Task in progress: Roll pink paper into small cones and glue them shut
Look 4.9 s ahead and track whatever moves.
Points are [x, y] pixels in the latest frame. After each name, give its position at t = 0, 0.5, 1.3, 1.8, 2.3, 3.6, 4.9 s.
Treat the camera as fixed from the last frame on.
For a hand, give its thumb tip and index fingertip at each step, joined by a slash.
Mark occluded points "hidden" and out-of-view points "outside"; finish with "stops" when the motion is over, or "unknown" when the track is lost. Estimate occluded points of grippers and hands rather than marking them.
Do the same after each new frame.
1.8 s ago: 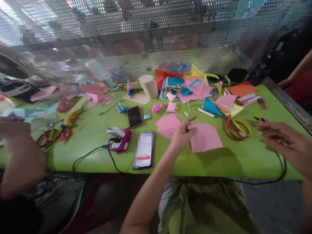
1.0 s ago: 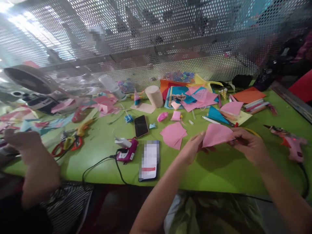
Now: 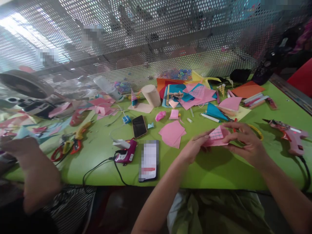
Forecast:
left hand: [211, 136]/[214, 131] [214, 140]/[216, 130] [216, 141]/[218, 132] [216, 139]/[220, 141] [218, 140]/[220, 137] [220, 141]/[221, 135] [215, 139]/[216, 136]
right hand: [225, 142]/[224, 142] [224, 139]/[224, 139] [225, 138]/[226, 138] [229, 138]/[231, 138] [230, 137]/[232, 137] [230, 136]/[232, 136] [226, 142]/[225, 142]

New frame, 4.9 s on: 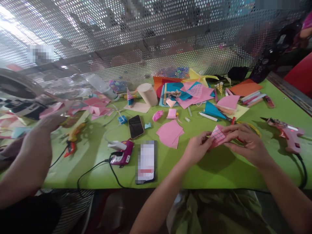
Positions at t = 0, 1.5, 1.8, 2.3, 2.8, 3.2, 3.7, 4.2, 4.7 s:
left hand: [213, 138]/[214, 136] [217, 145]/[215, 140] [220, 148]/[215, 143] [213, 146]/[213, 146] [214, 141]/[214, 139] [215, 144]/[215, 138] [213, 142]/[213, 136] [215, 144]/[213, 136] [214, 141]/[216, 138]
right hand: [225, 141]/[224, 142] [222, 143]/[224, 143] [221, 148]/[223, 146] [223, 145]/[223, 145] [224, 142]/[225, 142] [226, 141]/[227, 140] [227, 143]/[226, 143] stops

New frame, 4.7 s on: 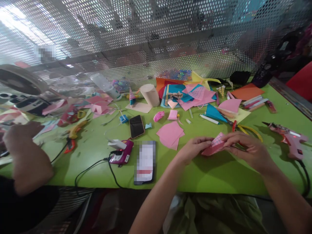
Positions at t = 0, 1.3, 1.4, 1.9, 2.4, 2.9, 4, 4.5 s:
pink paper piece with grid pattern: [216, 144] [221, 141] [221, 141] [221, 141] [224, 139] [223, 139] [226, 138] [226, 137]
left hand: [214, 143]/[216, 141] [221, 141]/[216, 142] [220, 140]/[215, 142] [222, 143]/[217, 141] [226, 145]/[219, 143] [223, 143]/[218, 142] [215, 142]/[217, 137] [213, 142]/[214, 140]
right hand: [225, 147]/[225, 147] [228, 136]/[229, 138] [228, 137]/[229, 137] [227, 136]/[228, 138] [228, 136]/[229, 138] [228, 136]/[232, 138] [231, 135]/[235, 132] [236, 132]/[239, 129]

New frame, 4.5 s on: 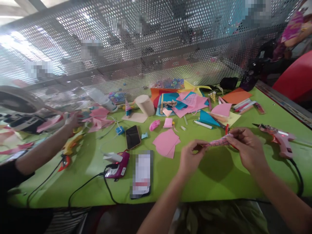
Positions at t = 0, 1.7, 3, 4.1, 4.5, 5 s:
pink paper piece with grid pattern: [219, 142] [205, 132] [201, 133] [202, 138] [202, 139] [202, 141]
left hand: [207, 148]/[208, 145] [209, 147]/[203, 145] [211, 147]/[205, 147] [199, 138]/[194, 140] [198, 139]/[193, 142] [198, 140]/[194, 145]
right hand: [227, 136]/[230, 133] [220, 140]/[220, 136] [209, 147]/[211, 147] [213, 147]/[215, 147] [213, 148]/[215, 148] [210, 149]/[213, 154]

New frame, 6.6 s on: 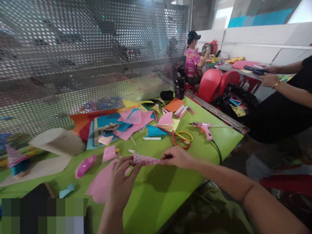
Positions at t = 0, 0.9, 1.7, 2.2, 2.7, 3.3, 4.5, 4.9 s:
pink paper piece with grid pattern: [145, 161] [148, 161] [146, 160] [144, 160] [149, 161] [145, 157] [139, 157] [141, 160]
left hand: [142, 162]/[138, 166] [144, 162]/[141, 168] [140, 162]/[135, 169] [136, 164]/[135, 167] [143, 164]/[141, 167] [151, 162]/[154, 154] [148, 160]/[148, 155] [145, 160]/[148, 154]
right hand: [157, 166]/[161, 165] [152, 167]/[165, 166] [159, 163]/[165, 166] [156, 161]/[164, 165] [155, 166]/[163, 167] [156, 163]/[160, 164] [159, 158]/[160, 159] [160, 156]/[157, 155]

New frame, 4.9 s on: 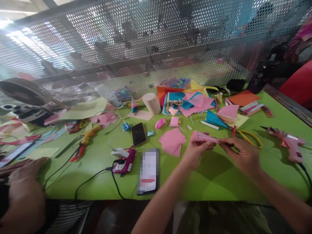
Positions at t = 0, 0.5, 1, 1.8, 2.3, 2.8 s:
pink paper piece with grid pattern: [203, 138] [211, 137] [216, 139] [210, 134] [206, 132] [206, 132]
light pink glue gun: [290, 143] [290, 143] [290, 143] [290, 140] [289, 138] outside
left hand: [214, 141]/[210, 136] [207, 137]/[203, 139] [211, 140]/[210, 143] [206, 136]/[204, 140] [203, 135]/[202, 137] [202, 134]/[202, 137]
right hand: [221, 144]/[219, 142] [228, 143]/[226, 141] [225, 142]/[226, 139] unknown

